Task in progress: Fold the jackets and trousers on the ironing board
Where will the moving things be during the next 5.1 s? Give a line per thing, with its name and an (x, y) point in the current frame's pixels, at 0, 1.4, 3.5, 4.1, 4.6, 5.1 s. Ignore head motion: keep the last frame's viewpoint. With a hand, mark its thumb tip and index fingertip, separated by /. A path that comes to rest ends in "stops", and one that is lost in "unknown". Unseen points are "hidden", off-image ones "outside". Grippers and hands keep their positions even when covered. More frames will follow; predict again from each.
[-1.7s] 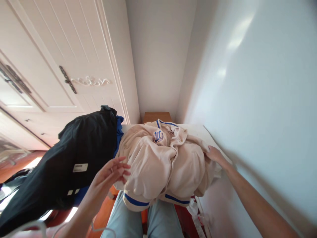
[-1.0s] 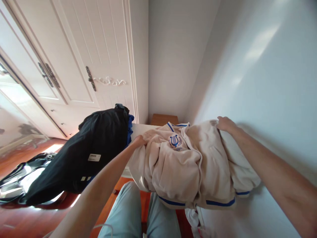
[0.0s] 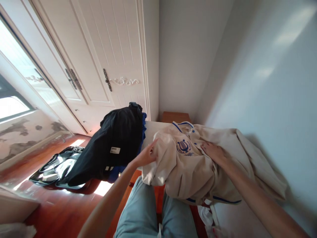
cream varsity jacket with blue trim: (206, 162) (202, 163) (170, 153) (172, 156) (170, 158) (168, 157)
right hand: (202, 147)/(201, 147) (156, 143)/(154, 145) (197, 133)/(197, 134) (224, 151)/(229, 149) (241, 161)/(242, 163) (235, 129)/(232, 129)

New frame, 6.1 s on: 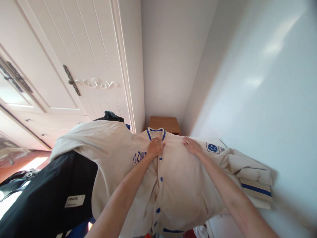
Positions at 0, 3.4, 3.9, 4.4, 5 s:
cream varsity jacket with blue trim: (161, 180) (169, 177) (168, 178) (163, 183) (162, 183)
right hand: (182, 142)/(182, 139) (165, 152)/(165, 149) (165, 152)/(165, 149) (177, 162)/(175, 155) (262, 186)/(258, 189)

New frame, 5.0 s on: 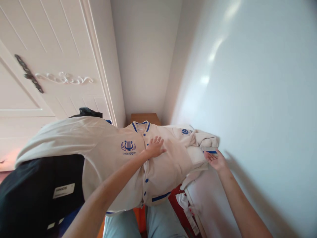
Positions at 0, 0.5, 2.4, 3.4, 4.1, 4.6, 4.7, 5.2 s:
left hand: (165, 151)/(163, 141) (162, 149)/(156, 142) (160, 148)/(155, 141) (182, 146)/(182, 147) (184, 146)/(184, 146) (184, 146)/(179, 138) (184, 147)/(178, 138) (179, 138)/(176, 137)
right hand: (213, 149)/(211, 151) (212, 122)/(210, 120) (202, 128)/(200, 129) (196, 147)/(194, 150) (215, 120)/(213, 120) (225, 101)/(230, 98) (223, 102)/(228, 101) (219, 104)/(218, 101)

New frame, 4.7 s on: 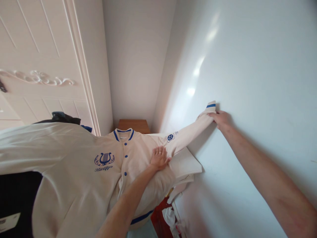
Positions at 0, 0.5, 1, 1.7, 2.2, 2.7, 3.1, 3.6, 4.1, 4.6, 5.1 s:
cream varsity jacket with blue trim: (125, 175) (125, 174) (126, 172) (126, 169) (126, 176) (127, 177) (126, 176) (125, 174) (124, 174) (125, 174) (128, 168)
left hand: (170, 158)/(165, 149) (166, 148)/(163, 147) (160, 143)/(158, 139) (158, 139)/(156, 137) (138, 145)/(137, 140) (135, 145)/(132, 140) (135, 145)/(133, 139) (135, 144)/(132, 139) (135, 144)/(132, 139) (135, 144)/(133, 139) (136, 140)/(134, 135)
right hand: (207, 114)/(211, 113) (203, 115)/(202, 112) (208, 119)/(213, 117) (204, 118)/(205, 105) (159, 142)/(158, 140) (169, 141)/(168, 139) (181, 146)/(180, 146) (188, 146)/(185, 147) (193, 153)/(190, 152) (168, 171)/(166, 162) (168, 158)/(165, 155)

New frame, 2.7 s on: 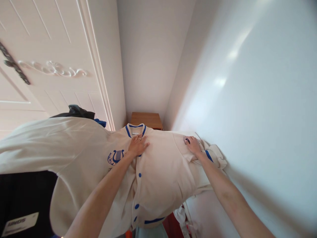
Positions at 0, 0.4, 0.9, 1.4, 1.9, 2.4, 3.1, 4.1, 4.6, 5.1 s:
cream varsity jacket with blue trim: (140, 175) (139, 174) (139, 174) (137, 173) (138, 173) (141, 166) (140, 171) (140, 184) (142, 185) (141, 200)
left hand: (148, 143)/(146, 136) (148, 143)/(146, 136) (148, 142)/(146, 135) (148, 142)/(146, 135) (149, 142)/(147, 135) (149, 137)/(147, 131) (150, 150)/(149, 144) outside/(89, 231) outside outside
right hand: (186, 140)/(185, 138) (201, 148)/(199, 147) (211, 149)/(207, 151) (215, 158)/(212, 156) (186, 178)/(183, 166) (185, 161)/(182, 157) (138, 185)/(133, 176) unknown

